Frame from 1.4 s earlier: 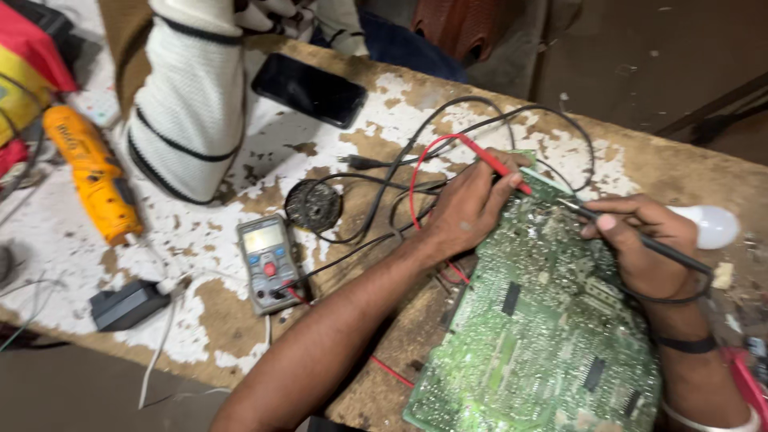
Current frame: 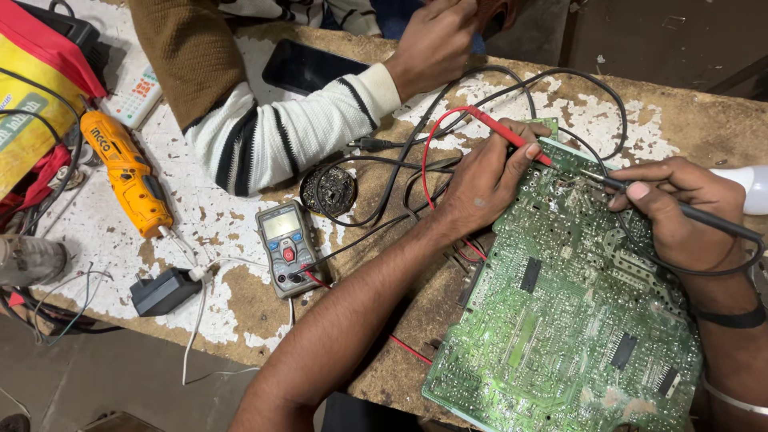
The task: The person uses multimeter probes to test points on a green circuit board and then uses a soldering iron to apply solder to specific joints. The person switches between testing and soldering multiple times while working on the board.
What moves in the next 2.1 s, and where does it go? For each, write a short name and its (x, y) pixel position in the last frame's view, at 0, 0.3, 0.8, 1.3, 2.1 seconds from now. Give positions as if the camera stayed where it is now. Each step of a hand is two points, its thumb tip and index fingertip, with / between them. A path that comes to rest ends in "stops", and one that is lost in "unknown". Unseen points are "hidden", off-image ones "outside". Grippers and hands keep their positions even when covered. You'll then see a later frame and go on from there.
black multimeter probe: (674, 206) (684, 207) (714, 168) (601, 69) (602, 57)
right hand: (630, 181)/(621, 179) (636, 183)/(626, 177) (687, 150)/(670, 119) (573, 73)/(560, 80) (577, 48)/(555, 57)

